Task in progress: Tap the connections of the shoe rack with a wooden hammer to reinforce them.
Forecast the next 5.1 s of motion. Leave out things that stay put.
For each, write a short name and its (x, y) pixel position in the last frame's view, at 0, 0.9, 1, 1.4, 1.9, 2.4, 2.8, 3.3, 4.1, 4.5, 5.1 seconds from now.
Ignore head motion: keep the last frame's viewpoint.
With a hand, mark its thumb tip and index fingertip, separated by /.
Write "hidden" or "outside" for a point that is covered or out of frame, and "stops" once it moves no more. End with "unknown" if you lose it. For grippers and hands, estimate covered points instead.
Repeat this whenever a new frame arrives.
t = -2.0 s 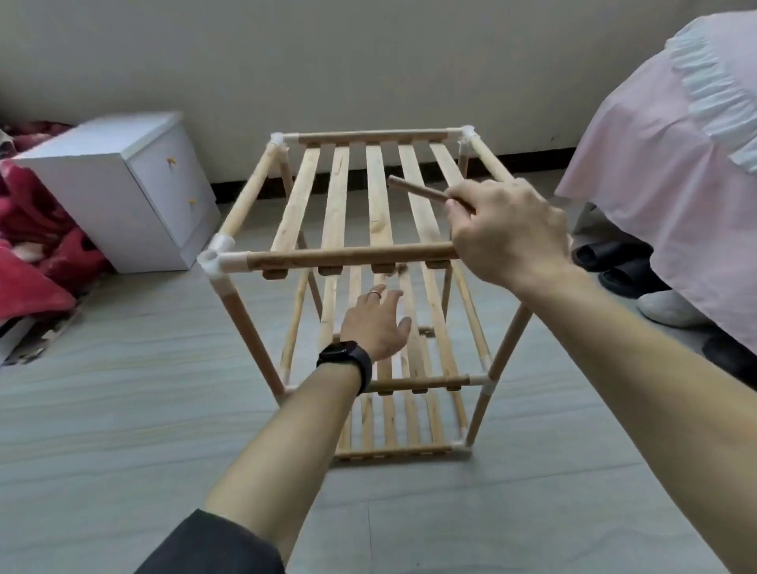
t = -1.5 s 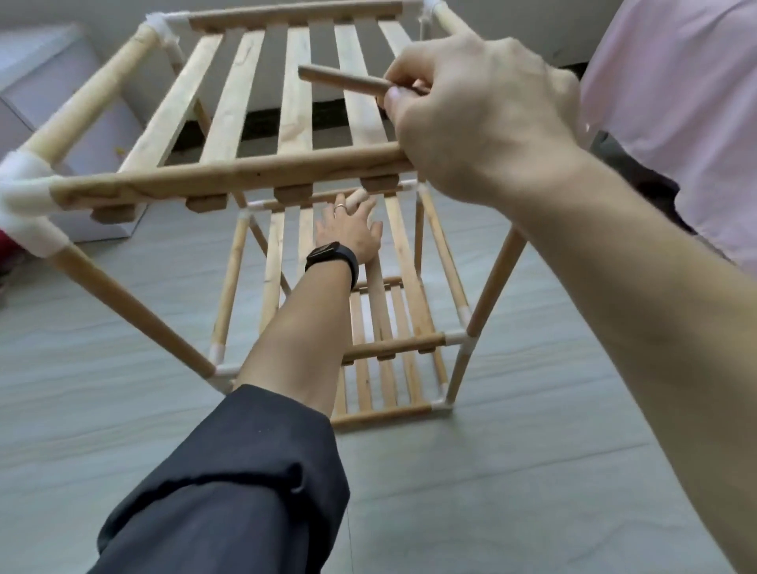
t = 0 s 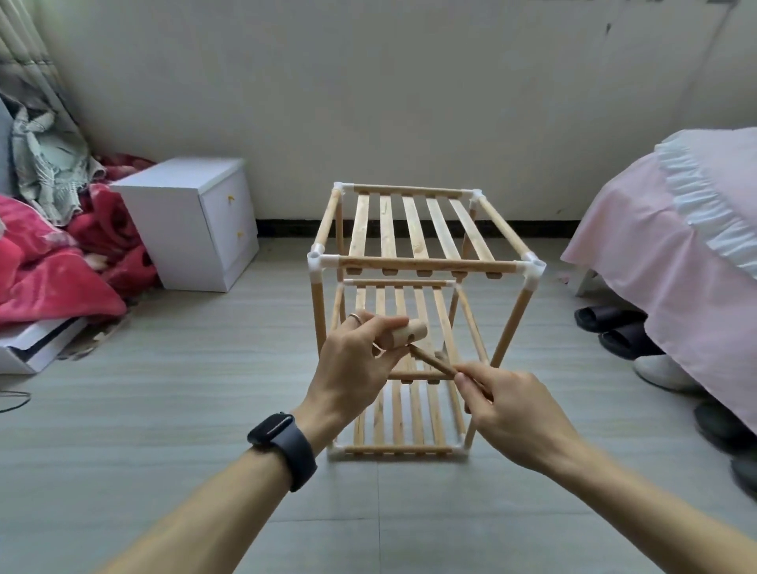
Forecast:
wooden slatted shoe rack: (408, 302) (408, 302) (408, 302) (408, 302) (421, 304) (438, 321) (476, 364) (460, 397) (434, 392) stops
wooden hammer handle: (450, 369) (450, 363) (457, 364) (493, 342) (616, 356) (594, 339) (506, 327) (447, 363) (354, 332) (352, 357) (356, 362)
cylindrical wooden hammer head: (405, 334) (407, 329) (414, 328) (457, 294) (620, 306) (596, 293) (490, 284) (407, 323) (322, 390) (329, 408) (330, 409)
left hand: (405, 348)/(404, 313) (420, 337)/(418, 311) (421, 340)/(426, 313) (440, 326)/(454, 272) (562, 269)/(508, 282) (502, 215)/(480, 245) (370, 291)/(379, 318) (353, 393)/(355, 415) (348, 423)/(348, 420) (350, 425)/(349, 432) (351, 425)/(350, 427)
right hand: (456, 372)/(438, 367) (460, 369)/(441, 371) (464, 367)/(445, 365) (495, 349)/(485, 357) (611, 363)/(607, 352) (592, 345)/(583, 342) (507, 334)/(499, 334) (451, 336)/(421, 352) (335, 339)/(335, 354) (332, 363)/(335, 375) (334, 363)/(337, 373)

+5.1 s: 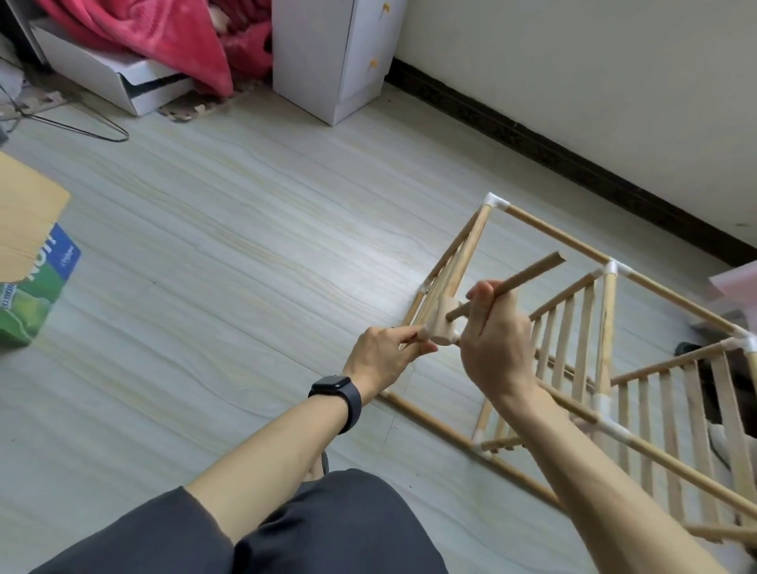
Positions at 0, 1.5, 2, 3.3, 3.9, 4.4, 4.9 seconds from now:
wooden hammer handle: (505, 286) (517, 262) (478, 219) (495, 143) (596, 220) (661, 516) (726, 495)
cylindrical wooden hammer head: (445, 320) (527, 200) (459, 184) (460, 192) (560, 185) (655, 424) (687, 414)
left hand: (436, 339)/(429, 338) (423, 253)/(419, 245) (420, 253)/(421, 242) (419, 253)/(421, 244) (437, 238)/(429, 223) (524, 434)/(510, 418) (515, 400)/(501, 400)
right hand: (480, 274)/(469, 284) (506, 243)/(510, 237) (480, 216)/(472, 213) (493, 132)/(482, 147) (583, 216)/(566, 194) (657, 506)/(666, 485) (687, 510)/(667, 422)

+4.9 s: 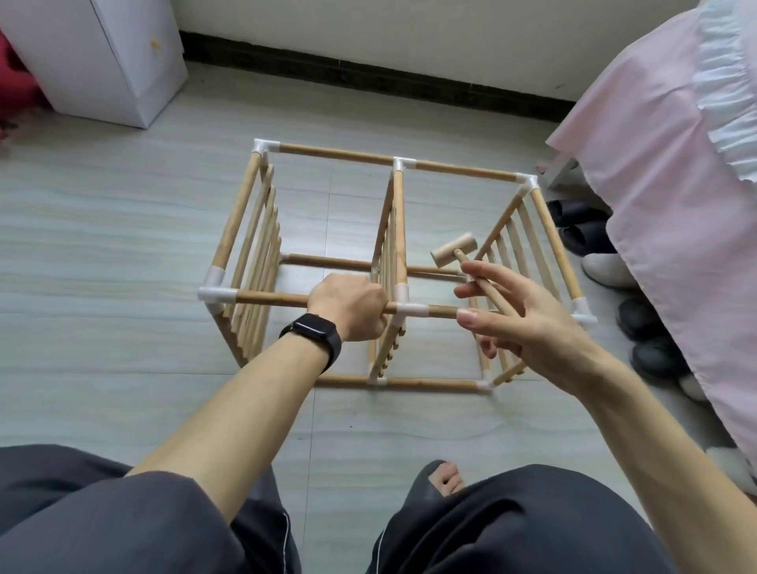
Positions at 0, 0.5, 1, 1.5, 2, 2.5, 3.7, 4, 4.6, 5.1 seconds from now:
wooden hammer handle: (497, 298) (446, 241) (433, 241) (457, 205) (458, 84) (465, 91) (599, 371) (589, 407) (558, 322) (544, 331)
cylindrical wooden hammer head: (454, 250) (409, 303) (399, 296) (420, 260) (396, 109) (409, 116) (599, 338) (590, 334) (528, 278) (513, 294)
left hand: (375, 308)/(365, 314) (372, 306)/(365, 311) (372, 305)/(362, 314) (379, 274)/(370, 271) (380, 240)/(381, 224) (378, 241)/(380, 224) (506, 333)/(472, 324) (497, 324)/(467, 311) (476, 307)/(450, 293) (472, 306)/(449, 293)
right hand: (462, 323)/(458, 265) (441, 224)/(432, 242) (421, 231)/(417, 244) (441, 195)/(435, 216) (437, 82)/(426, 97) (431, 95)/(424, 108) (622, 358)/(581, 339) (591, 384)/(579, 371) (565, 321)/(550, 330) (549, 327)/(546, 338)

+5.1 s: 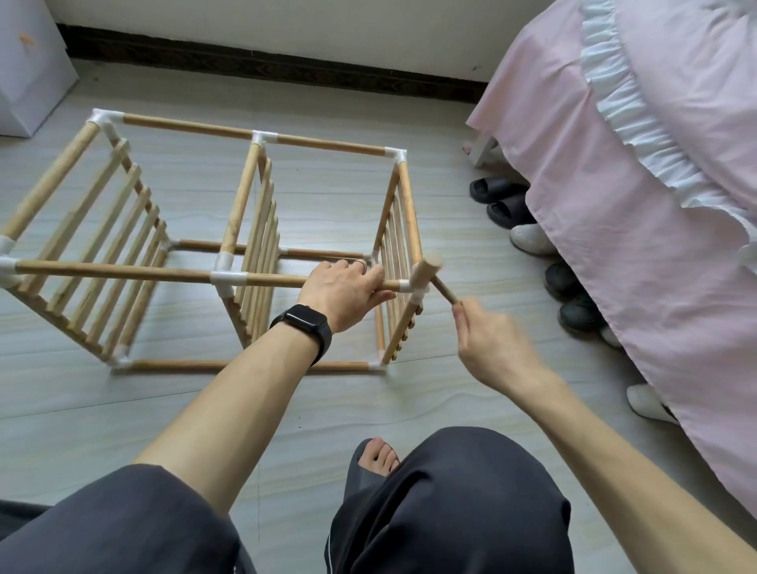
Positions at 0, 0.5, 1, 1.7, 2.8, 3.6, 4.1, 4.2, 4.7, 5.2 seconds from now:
wooden slatted shoe rack: (248, 249) (248, 249) (248, 249) (248, 249) (184, 252) (167, 285) stops
wooden hammer handle: (457, 303) (491, 265) (495, 271) (505, 247) (426, 301) (421, 282) (423, 251) (444, 232) (433, 267) (464, 201)
cylindrical wooden hammer head: (425, 271) (478, 210) (486, 218) (447, 255) (422, 237) (393, 253) (400, 214) (432, 184) (410, 233) (402, 247)
left hand: (392, 288)/(371, 278) (391, 288)/(369, 279) (384, 287)/(370, 276) (382, 279)/(370, 275) (307, 299)/(261, 364) (365, 302)/(357, 304) stops
right hand: (459, 298)/(460, 309) (482, 275)/(476, 282) (493, 283)/(481, 292) (488, 268)/(464, 243) (434, 292)/(407, 263) (421, 282)/(416, 306) (428, 251)/(419, 265) (440, 240)/(431, 249) (436, 271)/(424, 268) (436, 189)/(425, 224)

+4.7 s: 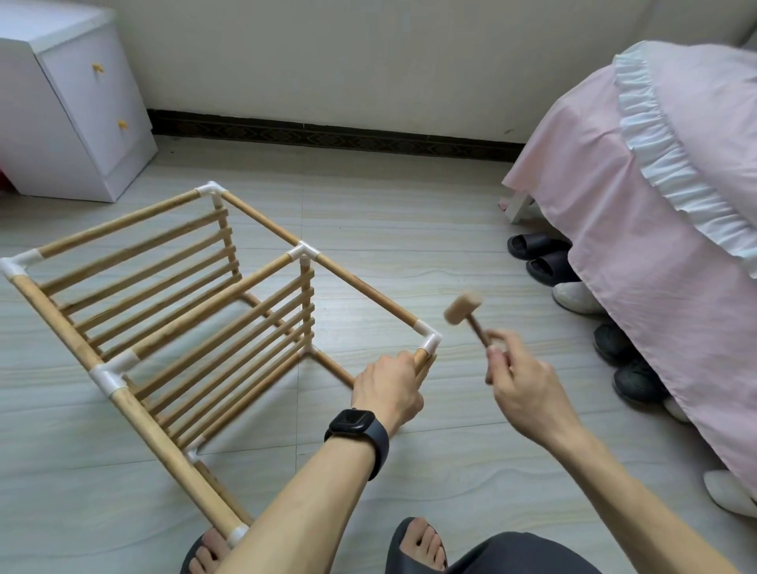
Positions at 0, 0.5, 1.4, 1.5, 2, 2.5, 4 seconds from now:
wooden slatted shoe rack: (225, 353) (225, 353) (225, 353) (225, 353) (251, 366) (274, 347) (335, 346)
wooden hammer handle: (487, 343) (522, 283) (464, 284) (486, 304) (415, 363) (349, 415) (412, 257)
cylindrical wooden hammer head: (462, 308) (458, 325) (433, 333) (438, 336) (394, 340) (331, 372) (414, 229)
left hand: (413, 374)/(406, 372) (411, 376)/(406, 372) (415, 375)/(406, 371) (419, 378)/(406, 371) (211, 399)/(225, 389) (295, 420)/(267, 405) (305, 240)/(283, 254)
right hand: (491, 348)/(477, 344) (493, 271)/(481, 302) (442, 294)/(437, 319) (456, 305)/(443, 326) (399, 351)/(393, 357) (298, 419)/(315, 386) (392, 244)/(401, 254)

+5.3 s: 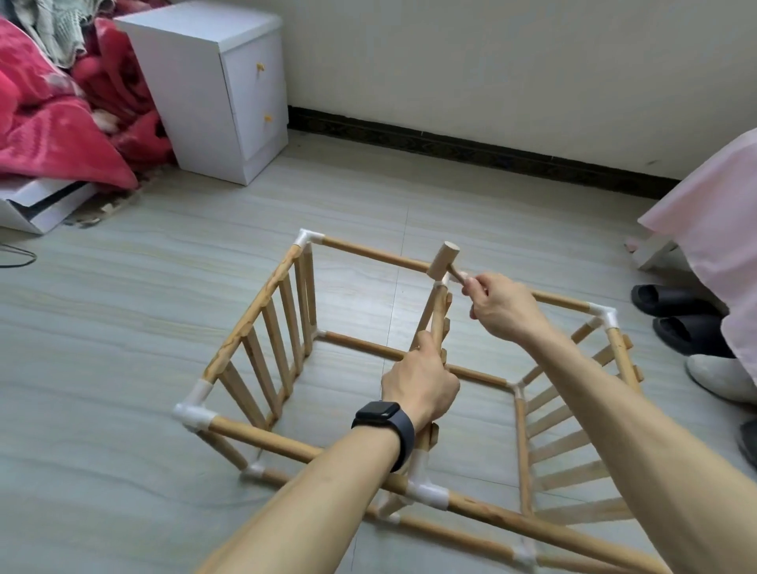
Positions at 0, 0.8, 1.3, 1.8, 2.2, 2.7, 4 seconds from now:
wooden hammer handle: (471, 284) (478, 288) (393, 256) (364, 207) (341, 209) (329, 253) (650, 351)
cylindrical wooden hammer head: (444, 260) (455, 261) (352, 213) (332, 152) (302, 151) (285, 223) (616, 302)
left hand: (436, 363)/(429, 349) (436, 360)/(431, 349) (289, 300)/(269, 261) (273, 307)/(264, 303) (272, 307)/(264, 302) (271, 306)/(266, 301) (473, 372)/(466, 341)
right hand: (468, 275)/(467, 293) (479, 276)/(479, 289) (395, 263)/(387, 264) (371, 217)/(364, 227) (348, 218)/(346, 230) (334, 249)/(342, 270) (670, 354)/(655, 379)

